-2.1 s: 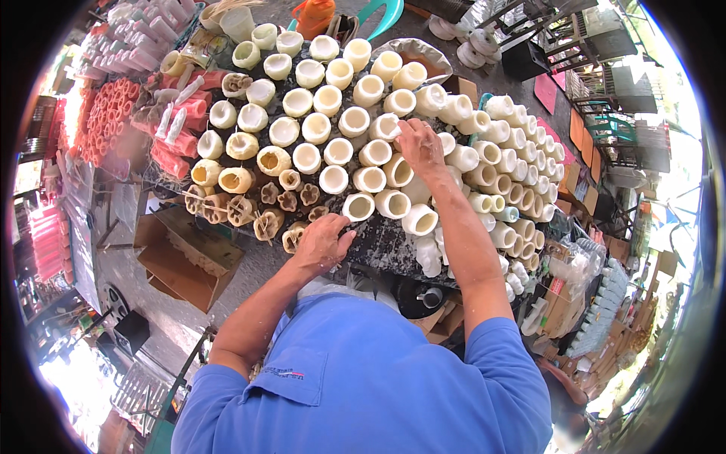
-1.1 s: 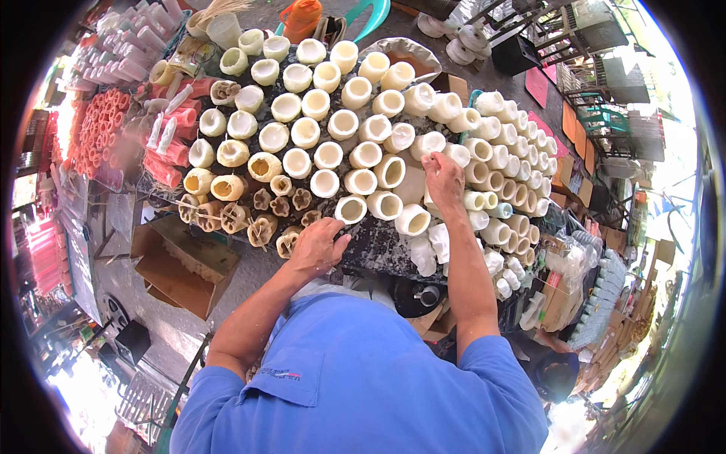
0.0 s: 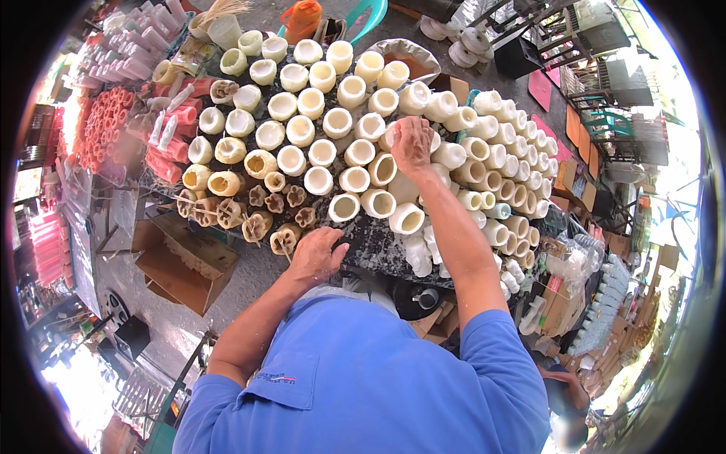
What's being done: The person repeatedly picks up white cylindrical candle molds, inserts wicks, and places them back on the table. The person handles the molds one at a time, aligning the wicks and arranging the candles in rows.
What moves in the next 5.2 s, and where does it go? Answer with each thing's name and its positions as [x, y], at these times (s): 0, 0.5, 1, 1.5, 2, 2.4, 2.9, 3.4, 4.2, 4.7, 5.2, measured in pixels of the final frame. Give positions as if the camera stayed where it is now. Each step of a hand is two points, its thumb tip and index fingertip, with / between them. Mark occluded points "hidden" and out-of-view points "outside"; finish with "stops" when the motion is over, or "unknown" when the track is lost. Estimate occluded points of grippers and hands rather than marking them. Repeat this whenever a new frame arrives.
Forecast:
left hand: [346, 247]/[340, 236] [346, 240]/[341, 231] [341, 237]/[335, 226] [335, 239]/[329, 228] [332, 239]/[326, 228] [325, 239]/[320, 229] [319, 241]/[313, 231] [305, 231]/[301, 221] [302, 232]/[297, 223] [286, 192]/[279, 171] [293, 191]/[283, 166]
right hand: [396, 131]/[396, 125] [400, 133]/[400, 128] [393, 137]/[395, 129] [358, 148]/[360, 146] [375, 154]/[377, 152] [338, 165]/[343, 161] [326, 158]/[329, 158] [290, 159]/[286, 156] [292, 159]/[289, 155] [295, 158]/[293, 158] [312, 155]/[312, 152]

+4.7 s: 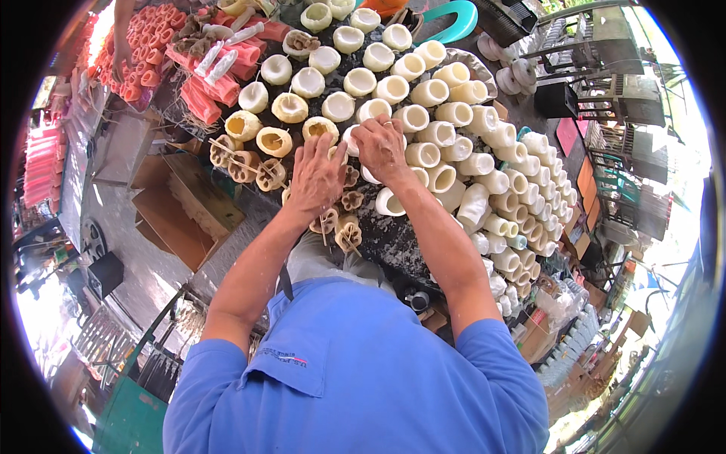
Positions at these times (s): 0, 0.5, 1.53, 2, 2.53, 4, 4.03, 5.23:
thin wooden stick: hidden hidden hidden hidden hidden [462, 294] [461, 292] [392, 163]
left hand: [343, 170]/[342, 147] [347, 171]/[345, 143] [359, 222]/[358, 205] [367, 237]/[363, 224] [400, 267]/[401, 254] [456, 297]/[452, 294] [453, 292]/[449, 291] [365, 192]/[364, 182]
right hand: [359, 139]/[356, 137] [378, 141]/[378, 138] [395, 242]/[397, 238] [400, 281]/[401, 278] [473, 316]/[472, 315] [474, 302]/[469, 299] [473, 299]/[468, 295] [399, 167]/[400, 165]

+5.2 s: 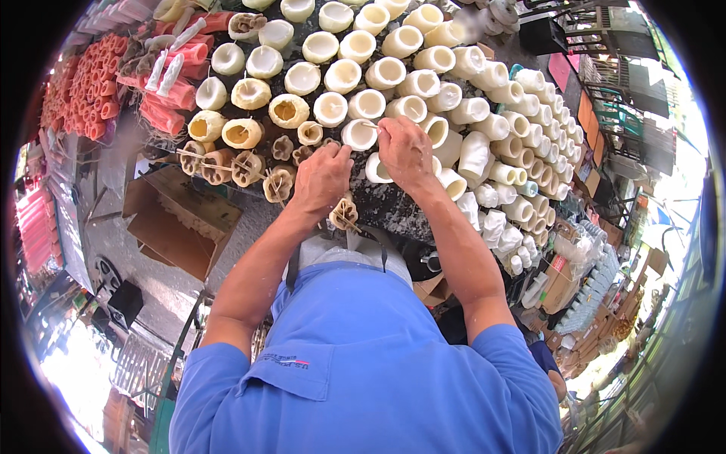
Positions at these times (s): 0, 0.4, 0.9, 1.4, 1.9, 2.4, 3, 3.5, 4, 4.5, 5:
thin wooden stick: [373, 126] [371, 126] [373, 127] [371, 126] [379, 130] [379, 143] [378, 136] [377, 137] [388, 121] [386, 115] [374, 114]
left hand: [351, 164]/[348, 153] [351, 166]/[348, 150] [354, 165]/[348, 147] [354, 165]/[348, 144] [355, 149]/[350, 134] [355, 150]/[350, 137] [354, 154]/[350, 142] [355, 152]/[351, 142] [351, 150]/[346, 139] [352, 135]/[348, 127] [355, 116]/[354, 113]
right hand: [382, 129]/[383, 127] [380, 126]/[379, 122] [382, 126]/[381, 122] [378, 124]/[376, 123] [384, 129]/[379, 126] [390, 137]/[385, 135] [389, 133]/[387, 131] [387, 133]/[385, 134] [400, 122]/[397, 121] [395, 120]/[394, 114] [387, 122]/[386, 117]

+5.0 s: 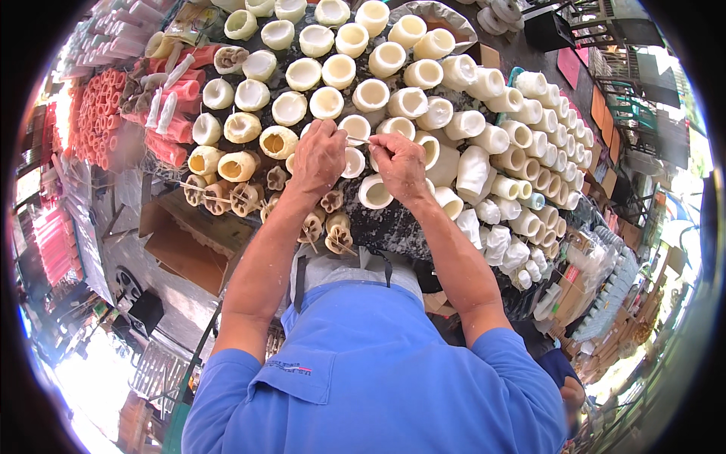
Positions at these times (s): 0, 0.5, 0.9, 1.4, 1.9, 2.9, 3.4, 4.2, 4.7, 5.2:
thin wooden stick: [361, 140] [371, 141] [375, 143] [375, 138] [366, 142] [382, 190] [391, 102] [380, 105] [387, 103] [379, 104]
left hand: [343, 142]/[342, 139] [342, 138]/[339, 138] [344, 131]/[344, 130] [349, 124]/[347, 122] [348, 124]/[345, 122] [328, 117]/[328, 112] [353, 102]/[356, 95] [364, 108]/[362, 103] stops
right hand: [374, 147]/[373, 141] [381, 148]/[380, 141] [384, 151]/[384, 145] [383, 147]/[382, 140] [373, 146]/[373, 139] [390, 193]/[385, 185] [399, 103]/[399, 101] [396, 105]/[392, 106] [402, 104]/[400, 104] [392, 104]/[392, 105]

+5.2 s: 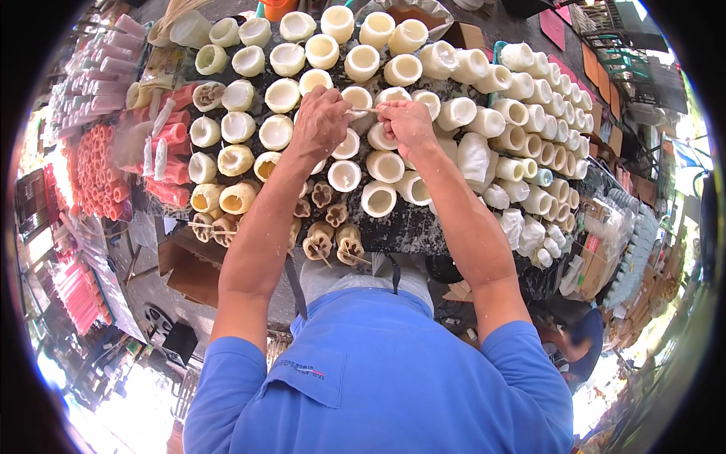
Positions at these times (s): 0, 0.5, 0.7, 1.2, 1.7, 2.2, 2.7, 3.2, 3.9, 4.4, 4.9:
thin wooden stick: [364, 110] [370, 107] [377, 111] [367, 107] [364, 103] [393, 126] [377, 143] [415, 193] [393, 233] [402, 227] hidden
left hand: [348, 117]/[349, 109] [346, 104]/[346, 102] [348, 100]/[346, 97] [344, 94]/[352, 78] [344, 97]/[353, 80] [310, 97]/[313, 84] [293, 134]/[290, 123] [328, 178]/[325, 168] [348, 218]/[356, 211] [388, 243]/[382, 236] [393, 224]/[389, 223]
right hand: [377, 107]/[377, 108] [386, 106]/[381, 109] [390, 111]/[388, 112] [380, 110]/[378, 108] [380, 104]/[377, 103] [408, 136]/[405, 131] [393, 157]/[392, 153] [423, 195]/[418, 197] [402, 241]/[404, 234] [420, 244]/[423, 233] [443, 245]/[445, 235]

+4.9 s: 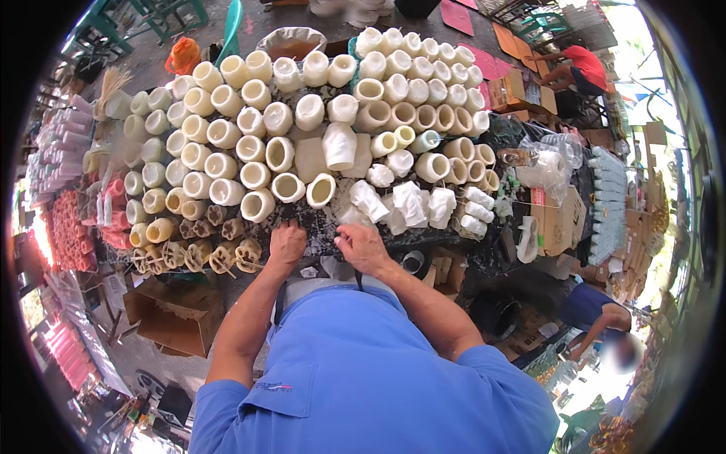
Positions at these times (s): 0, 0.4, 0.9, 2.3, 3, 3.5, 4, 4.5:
white candle mold with wax inside: [310, 111] [310, 111] [310, 118] [340, 242] [315, 239] stops
left hand: [299, 235]/[296, 235] [306, 250]/[300, 244] [296, 242]/[290, 231] [321, 231]/[311, 220] [310, 236]/[310, 225] [308, 234]/[308, 226] [296, 230]/[303, 228] [294, 227]/[291, 235]
right hand: [338, 238]/[341, 229] [304, 120]/[306, 98] [315, 129]/[306, 103] [339, 240]/[353, 223] [327, 235]/[328, 227] [328, 235]/[324, 232] [321, 234]/[317, 234] [329, 228]/[329, 237]

